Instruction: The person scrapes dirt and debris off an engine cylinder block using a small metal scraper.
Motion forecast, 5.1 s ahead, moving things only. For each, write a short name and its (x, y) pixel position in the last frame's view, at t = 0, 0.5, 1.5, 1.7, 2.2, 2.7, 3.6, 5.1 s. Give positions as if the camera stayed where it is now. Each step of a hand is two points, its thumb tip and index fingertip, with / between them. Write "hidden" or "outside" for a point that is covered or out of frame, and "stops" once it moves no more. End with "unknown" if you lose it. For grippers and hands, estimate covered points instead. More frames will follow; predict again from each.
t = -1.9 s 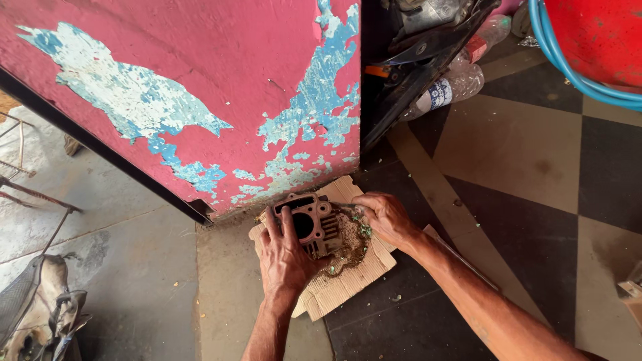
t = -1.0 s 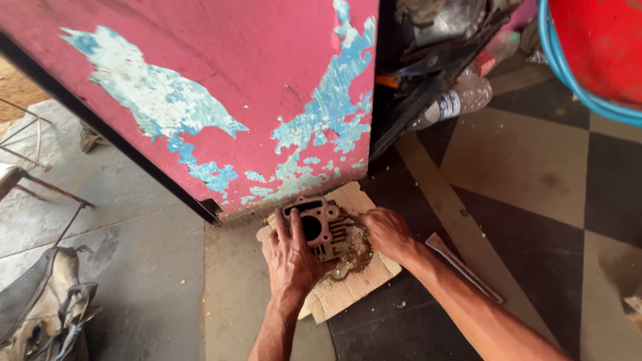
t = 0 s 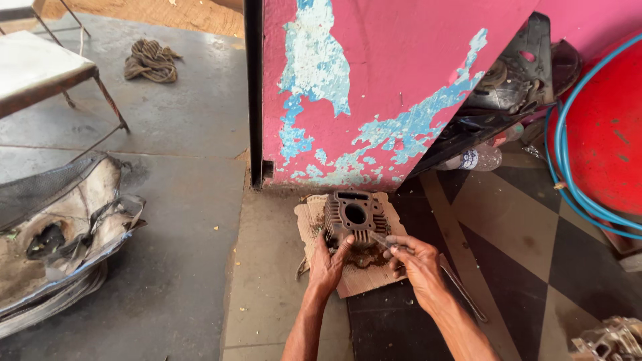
small metal scraper: (379, 240) (414, 270) (397, 229) (390, 214) (382, 200) (385, 203) hidden hidden
left hand: (352, 239)/(321, 230) (341, 242)/(337, 245) (340, 278)/(347, 231) (342, 280)/(347, 232) (345, 281)/(347, 233) (346, 279)/(347, 234) (348, 279)/(349, 234) (341, 266)/(328, 224)
right hand: (395, 248)/(388, 241) (426, 281)/(420, 276) (404, 239)/(401, 227) (397, 221)/(395, 211) (393, 206)/(389, 200) (390, 211)/(387, 205) (382, 213)/(376, 205) (359, 205)/(352, 201)

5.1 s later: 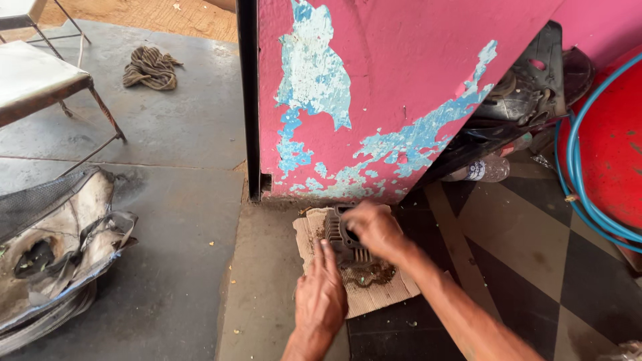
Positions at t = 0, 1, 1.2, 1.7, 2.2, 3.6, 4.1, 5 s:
finned engine cylinder block: (345, 236) (351, 231) (351, 231) (352, 232) (352, 231) (358, 231) stops
small metal scraper: hidden hidden (369, 216) (361, 228) (345, 243) (413, 298) (403, 282) (404, 279)
left hand: (331, 285)/(322, 240) (338, 281)/(349, 240) (336, 282)/(348, 239) (335, 283)/(343, 240) (333, 278)/(329, 235) stops
right hand: (355, 221)/(349, 216) (371, 230)/(366, 225) (371, 233)/(368, 229) (375, 237)/(370, 230) (372, 249)/(364, 243) (416, 301)/(415, 298) (408, 288)/(407, 287) (409, 289)/(410, 275)

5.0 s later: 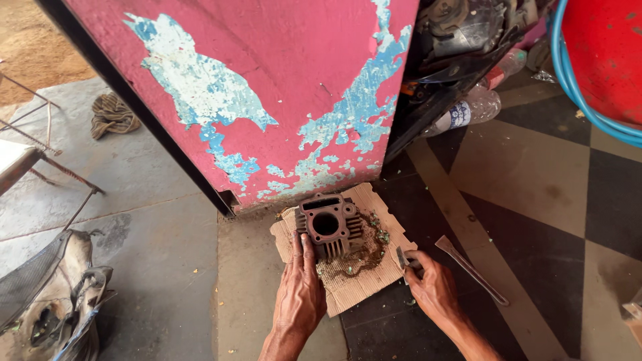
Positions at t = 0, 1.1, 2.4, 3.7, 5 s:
small metal scraper: (402, 260) (355, 224) (374, 226) (369, 230) (369, 224)
right hand: (408, 269)/(408, 254) (367, 242)/(364, 226) (376, 236)/(375, 223) (366, 240)/(363, 225) (380, 235)/(377, 230)

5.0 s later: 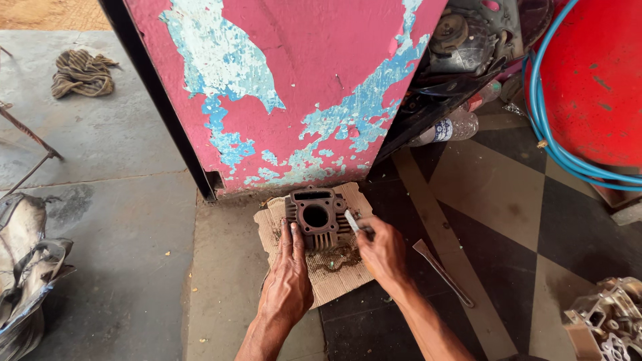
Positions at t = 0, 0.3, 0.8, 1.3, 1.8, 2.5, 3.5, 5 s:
finned engine cylinder block: (317, 219) (316, 220) (316, 218) (316, 218) (317, 216) (316, 220) (311, 211) (282, 215)
small metal scraper: (352, 222) (363, 220) (354, 240) (356, 242) (355, 236) (355, 241) (366, 255) (352, 255)
left hand: (296, 277)/(289, 225) (294, 276)/(289, 226) (292, 275)/(289, 223) (294, 277)/(289, 222) (294, 274)/(290, 223) (293, 275)/(290, 223) (344, 236)/(279, 197) (288, 247)/(272, 210)
right hand: (362, 233)/(359, 228) (369, 228)/(364, 222) (361, 251)/(356, 248) (361, 251)/(359, 246) (358, 244)/(357, 241) (355, 244)/(355, 244) (371, 265)/(369, 264) (356, 263)/(356, 264)

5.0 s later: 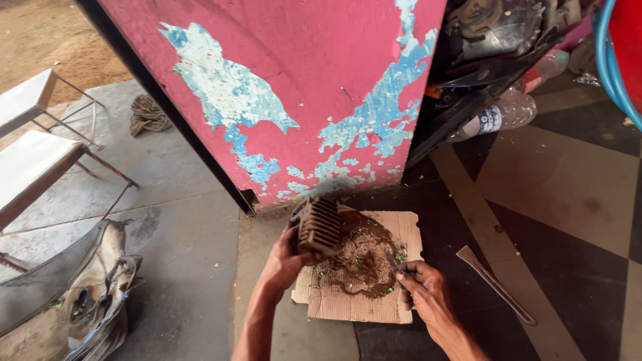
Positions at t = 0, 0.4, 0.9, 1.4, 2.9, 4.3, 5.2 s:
finned engine cylinder block: (317, 227) (320, 222) (305, 227) (322, 236) (334, 233) stops
small metal scraper: (393, 264) (396, 267) (406, 280) (407, 327) (366, 246) (350, 238) (361, 247)
left hand: (323, 258)/(308, 221) (337, 244)/(302, 205) (315, 249)/(288, 211) (334, 262)/(306, 218) (338, 268)/(318, 225) stops
right hand: (398, 273)/(398, 274) (398, 274)/(398, 272) (412, 281)/(413, 282) (421, 337)/(423, 339) (380, 261)/(372, 244) (354, 245)/(355, 242) (369, 258)/(370, 256)

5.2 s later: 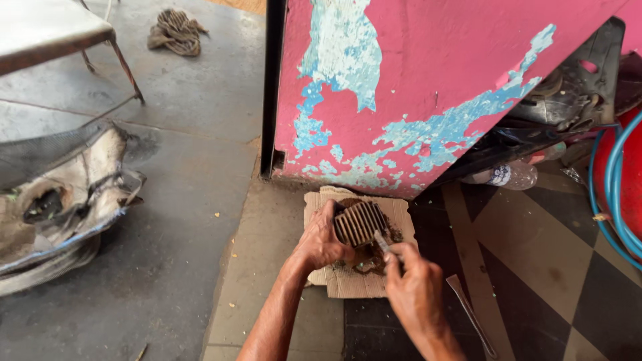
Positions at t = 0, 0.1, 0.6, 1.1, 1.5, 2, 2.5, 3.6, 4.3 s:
small metal scraper: (382, 243) (374, 248) (367, 241) (367, 246) hidden hidden hidden hidden hidden
right hand: (388, 255)/(388, 253) (382, 263)/(382, 257) (366, 250)/(368, 251) (369, 252)/(369, 251) (366, 237)/(367, 239) (369, 245)/(369, 241) (375, 241)/(371, 233) (369, 248)/(370, 236) (370, 245)/(368, 240)

